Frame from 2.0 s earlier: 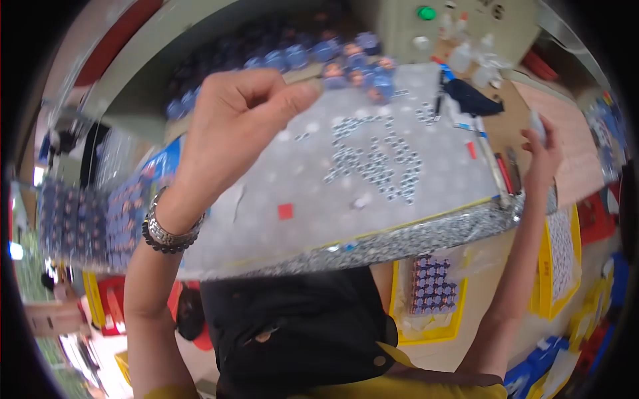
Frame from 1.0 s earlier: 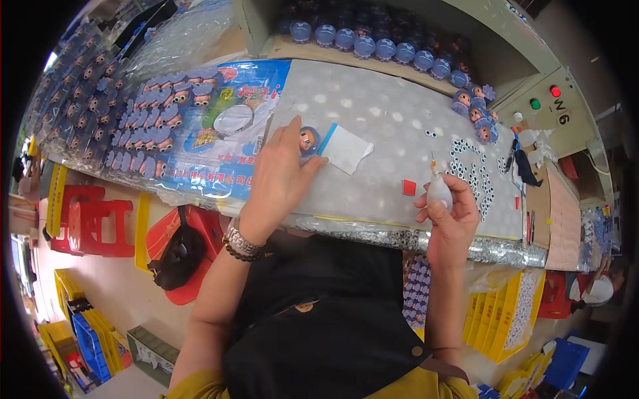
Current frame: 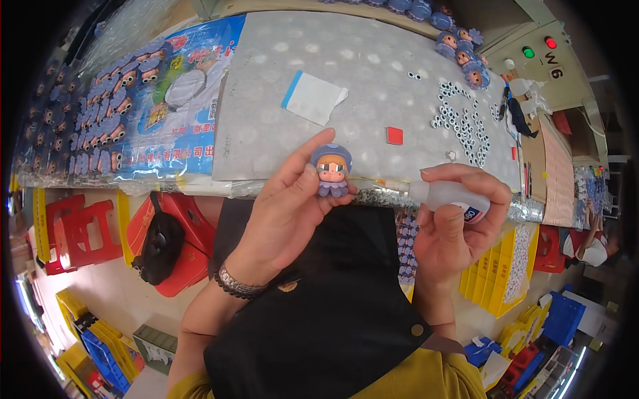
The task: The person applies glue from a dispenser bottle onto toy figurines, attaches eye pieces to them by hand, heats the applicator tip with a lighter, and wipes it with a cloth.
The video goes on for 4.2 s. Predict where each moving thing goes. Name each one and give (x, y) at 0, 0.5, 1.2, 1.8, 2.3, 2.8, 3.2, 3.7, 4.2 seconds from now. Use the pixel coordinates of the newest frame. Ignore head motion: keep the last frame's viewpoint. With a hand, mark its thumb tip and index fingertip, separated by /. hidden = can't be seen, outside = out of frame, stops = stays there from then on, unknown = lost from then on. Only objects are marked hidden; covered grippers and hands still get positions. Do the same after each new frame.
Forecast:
purple hooded toy figurine: (332, 169) (329, 171) (332, 174) hidden hidden (332, 175) (332, 176) (294, 133) (291, 122)
white glue bottle with needle tip: (454, 200) (422, 225) (422, 228) (422, 229) (421, 231) (419, 230) (418, 229) (553, 208) (533, 180)
left hand: (319, 168)/(333, 138) (328, 180)/(322, 140) (336, 186)/(323, 142) unknown
right hand: (446, 208)/(465, 177) (392, 238)/(436, 220) unknown

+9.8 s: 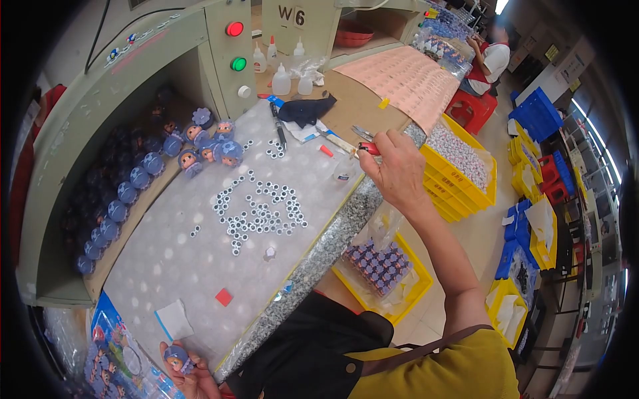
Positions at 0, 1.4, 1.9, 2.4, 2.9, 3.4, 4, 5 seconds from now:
purple hooded toy figurine: (177, 359) (177, 355) (173, 354) (178, 359) (177, 359) (177, 360) (188, 372) (204, 370)
white glue bottle with needle tip: (342, 172) (352, 169) (356, 152) (354, 115) (336, 115) (350, 118) (200, 347) (213, 392)
red lighter: (369, 148) (349, 137) stops
left hand: (190, 376)/(161, 343) (193, 381)/(164, 346) (191, 381)/(162, 347) (190, 376)/(161, 343) (189, 376)/(161, 342) (184, 374)/(162, 343) (189, 391)/(173, 350) (225, 378)/(186, 356)
right hand: (365, 152)/(379, 148) (357, 174)/(358, 146) (351, 165)/(354, 148) (358, 120)/(358, 106) (342, 118)/(342, 108) (353, 118)/(353, 108) (215, 320)/(206, 302) (230, 383)/(227, 363)

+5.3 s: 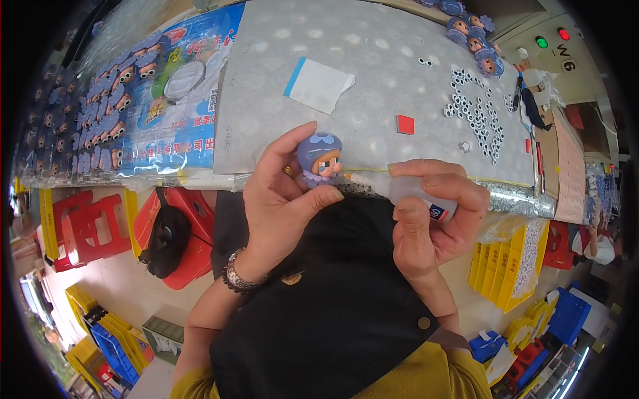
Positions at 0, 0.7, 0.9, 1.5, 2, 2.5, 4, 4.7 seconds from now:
purple hooded toy figurine: (320, 158) (322, 162) (322, 162) (321, 161) (321, 162) (324, 163) (335, 171) (337, 172)
white glue bottle with needle tip: (418, 196) (417, 199) (413, 198) (425, 200) (419, 202) (413, 202) (432, 201) (425, 200)
right hand: (392, 203)/(430, 181) (388, 207)/(426, 184) (386, 204)/(423, 182) (394, 205)/(433, 186) (388, 204)/(426, 186) (383, 202)/(418, 188) (399, 203)/(440, 189) (395, 200)/(432, 186)

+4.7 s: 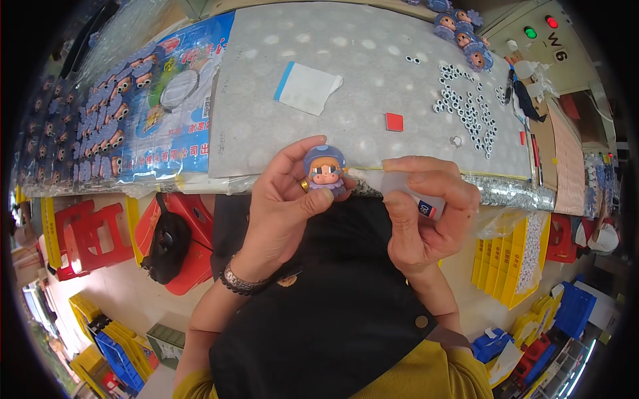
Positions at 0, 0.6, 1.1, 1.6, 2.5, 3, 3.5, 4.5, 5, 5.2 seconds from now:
purple hooded toy figurine: (324, 171) (320, 168) (314, 169) (307, 170) (317, 174) (319, 176) (322, 180) (323, 186) (330, 186) (336, 187)
white glue bottle with needle tip: (409, 192) (463, 135) (443, 56) (431, 51) (385, 178) (380, 181) (386, 184) (383, 208) (388, 177) (398, 184)
white-rimmed toy eye piece: (412, 60) (412, 60) (412, 60) (393, 90) (340, 175) (334, 178) (336, 181) (336, 192) (341, 183) (341, 178)
right hand: (379, 194)/(415, 178) (456, 140)/(472, 118) (426, 68)/(431, 60) (418, 59)/(421, 53) (346, 179)/(352, 170) (342, 182)/(347, 174) (346, 182)/(352, 176) (349, 195)/(355, 190) (357, 188)/(361, 180) (358, 191)/(359, 177)

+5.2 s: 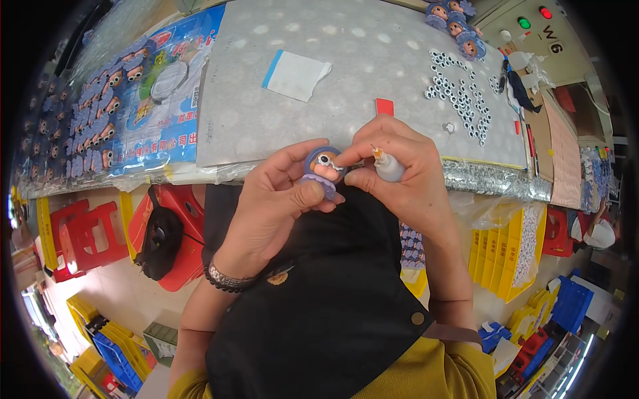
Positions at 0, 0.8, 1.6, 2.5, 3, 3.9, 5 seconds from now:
white glue bottle with needle tip: (388, 167) (386, 156) (389, 171) (375, 166) (384, 162) (382, 168) (385, 184)
white-rimmed toy eye piece: (329, 163) (331, 161) (327, 158) (332, 162) (340, 166) (335, 176) (331, 184)
left hand: (326, 187)/(325, 144) (316, 173)/(332, 151) (307, 171)/(329, 154) (335, 191)/(320, 144) (343, 196)/(329, 139) (344, 202)/(322, 131) (342, 201)/(316, 136)
right hand: (347, 175)/(347, 160) (339, 170)/(345, 159) (343, 174)/(346, 162) (344, 168)/(352, 162) (350, 171)/(359, 163) (345, 177)/(357, 167) (346, 183)/(355, 177)

